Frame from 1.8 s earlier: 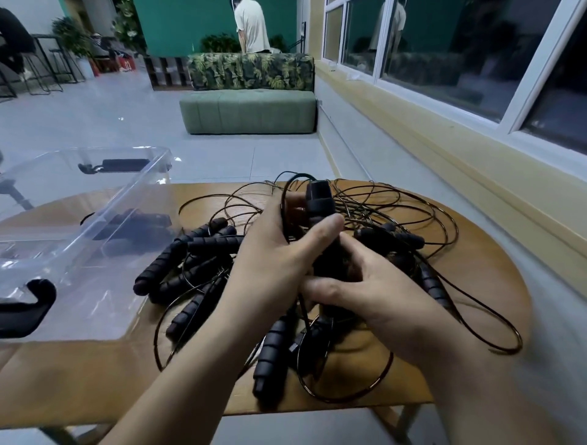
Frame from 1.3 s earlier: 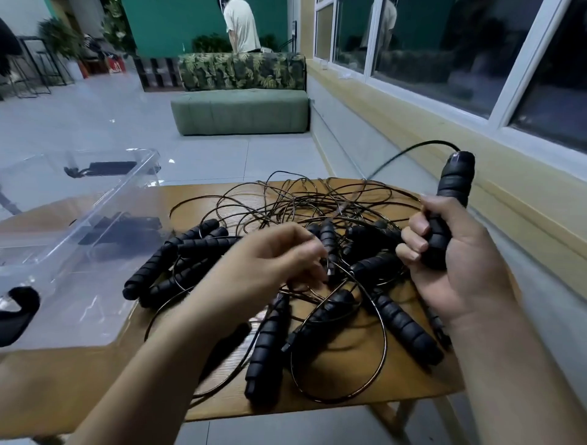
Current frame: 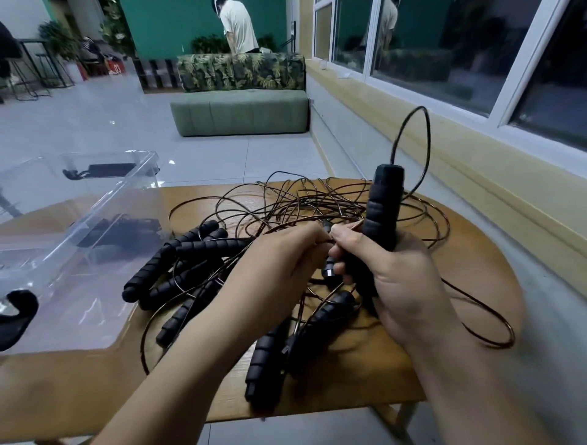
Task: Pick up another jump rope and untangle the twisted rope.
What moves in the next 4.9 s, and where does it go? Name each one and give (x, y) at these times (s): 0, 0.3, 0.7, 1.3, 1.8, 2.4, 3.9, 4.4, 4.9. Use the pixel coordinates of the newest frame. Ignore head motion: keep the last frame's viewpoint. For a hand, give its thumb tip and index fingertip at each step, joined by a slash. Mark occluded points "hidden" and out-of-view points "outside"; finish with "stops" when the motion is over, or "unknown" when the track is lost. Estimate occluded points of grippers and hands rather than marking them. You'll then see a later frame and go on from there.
black jump rope with foam handles: (381, 220) (445, 200) (406, 216) (375, 232) (477, 202) (406, 219) (409, 216) (458, 202) (379, 230)
left hand: (325, 248)/(326, 253) (291, 246)/(284, 252) (315, 218)/(315, 217) (317, 244)/(330, 237) (271, 221)/(270, 220) (303, 236)/(302, 228) (312, 218)/(307, 223) (300, 248)/(295, 254) (320, 231)/(316, 240)
right hand: (338, 230)/(335, 238) (396, 201)/(390, 209) (360, 219)/(347, 213) (323, 234)/(321, 228) (438, 178)/(417, 187) (353, 212)/(344, 222) (359, 216)/(346, 208) (400, 193)/(398, 202) (329, 229)/(326, 234)

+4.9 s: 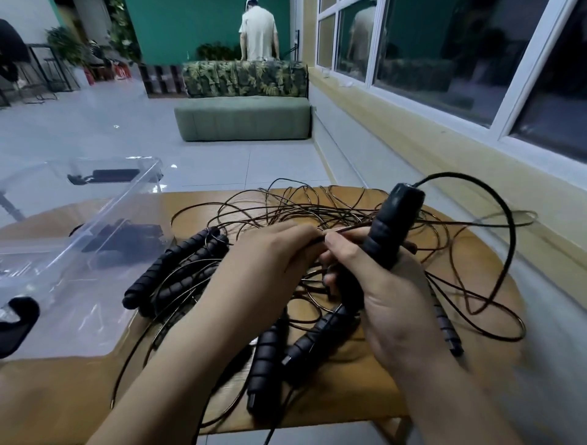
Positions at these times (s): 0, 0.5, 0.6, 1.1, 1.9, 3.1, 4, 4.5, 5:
black jump rope with foam handles: (382, 243) (382, 241) (402, 236) (440, 220) (448, 221) (371, 245) (408, 234) (385, 245) (471, 217)
left hand: (323, 243)/(319, 252) (327, 259)/(314, 270) (323, 271)/(323, 268) (293, 229)/(298, 229) (294, 244)/(295, 244) (315, 251)/(312, 259) (322, 257)/(316, 263) (328, 253)/(317, 264) (327, 262)/(316, 268)
right hand: (332, 242)/(329, 247) (336, 239)/(332, 251) (350, 231)/(348, 244) (383, 216)/(379, 213) (389, 212)/(385, 213) (323, 244)/(324, 251) (354, 228)/(355, 236) (335, 240)/(334, 239) (410, 204)/(411, 205)

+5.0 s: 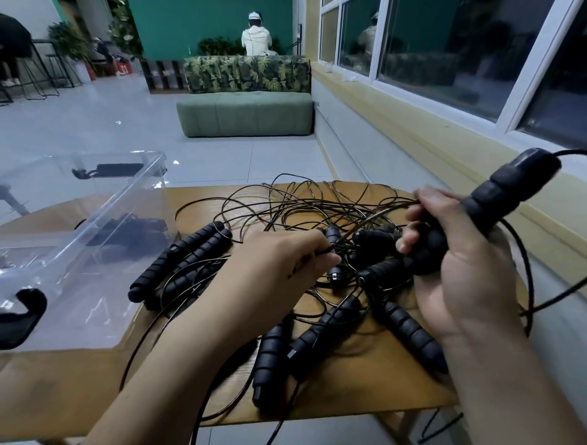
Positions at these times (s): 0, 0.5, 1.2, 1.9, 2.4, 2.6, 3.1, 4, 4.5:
black jump rope with foam handles: (482, 209) (388, 231) (380, 238) (399, 233) (492, 205) (448, 216) (435, 214) (424, 215) (484, 204)
left hand: (334, 255)/(323, 261) (329, 262)/(322, 261) (324, 251)/(324, 251) (326, 243)/(317, 256) (309, 235)/(303, 246) (311, 234)/(306, 245) (319, 238)/(317, 248) (320, 248)/(320, 254) (339, 262)/(337, 272)
right hand: (418, 196)/(419, 198) (343, 231)/(342, 236) (332, 237)/(331, 240) (346, 230)/(344, 234) (429, 194)/(434, 201) (391, 210)/(392, 215) (376, 209)/(379, 211) (364, 214)/(363, 220) (419, 191)/(419, 194)

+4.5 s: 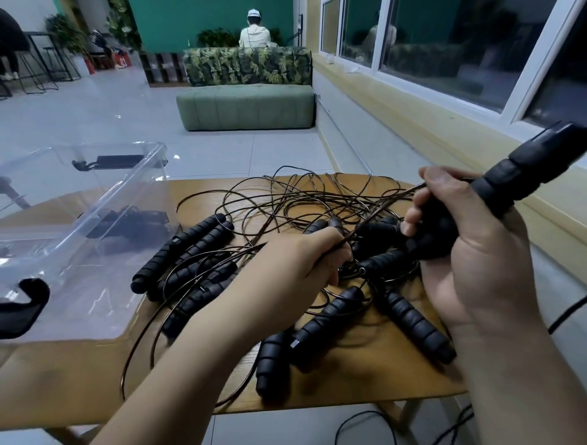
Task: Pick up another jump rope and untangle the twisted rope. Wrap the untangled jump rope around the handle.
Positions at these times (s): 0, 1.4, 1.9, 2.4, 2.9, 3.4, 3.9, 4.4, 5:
black jump rope with foam handles: (493, 191) (400, 227) (480, 196) (454, 210) (353, 256) (327, 263) (319, 264) (329, 271) (400, 282)
left hand: (343, 251)/(340, 262) (333, 238)/(343, 228) (364, 240)/(344, 245) (336, 222)/(322, 233) (293, 203)/(312, 224) (309, 214)/(321, 221) (297, 217)/(310, 223) (312, 218)/(290, 181) (310, 163)/(325, 232)
right hand: (425, 178)/(426, 182) (345, 224)/(343, 230) (408, 191)/(400, 200) (412, 185)/(398, 199) (359, 214)/(329, 246) (349, 235)/(332, 227) (337, 246)/(322, 232) (320, 317)/(309, 250) (422, 381)/(375, 268)

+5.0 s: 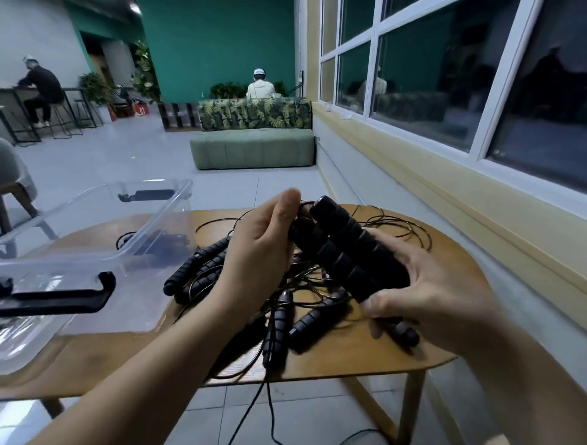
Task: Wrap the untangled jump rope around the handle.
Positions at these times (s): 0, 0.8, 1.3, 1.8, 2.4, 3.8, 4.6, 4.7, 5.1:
black jump rope with foam handles: (349, 255) (282, 214) (283, 233) (314, 233) (299, 363) (301, 291) (309, 324) (309, 335) (311, 286)
left hand: (295, 188)/(307, 230) (218, 166)/(225, 209) (269, 255)/(279, 269) (296, 293)/(273, 305) (304, 277)/(298, 290) (269, 279)/(271, 290) (291, 299)/(278, 295) (289, 304)/(280, 294) (281, 285)/(275, 297)
right hand: (363, 313)/(334, 247) (289, 279)/(272, 237) (276, 287)/(259, 228) (313, 278)/(311, 227) (347, 402)/(304, 365) (305, 343)/(281, 297) (342, 358)/(309, 300) (345, 369)/(306, 307) (337, 345)/(314, 276)

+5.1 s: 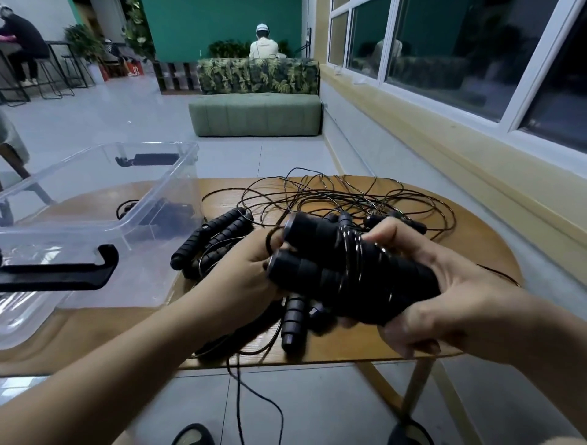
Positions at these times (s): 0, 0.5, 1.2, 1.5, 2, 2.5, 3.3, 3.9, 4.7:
black jump rope with foam handles: (353, 271) (367, 225) (339, 310) (359, 229) (362, 257) (354, 315) (384, 209) (360, 309) (351, 228)
left hand: (311, 267)/(306, 281) (338, 294)/(319, 304) (311, 254)/(299, 281) (316, 253)/(319, 290) (322, 262)/(312, 280) (315, 258)/(310, 268) (339, 283)/(332, 289) (312, 271)/(301, 267) (314, 272)/(329, 254)
right hand: (393, 345)/(364, 261) (372, 264)/(373, 212) (385, 356)/(335, 281) (385, 293)/(371, 218) (380, 291)/(359, 240) (407, 355)/(349, 286) (391, 244)/(401, 184) (414, 346)/(358, 275) (366, 276)/(364, 203)

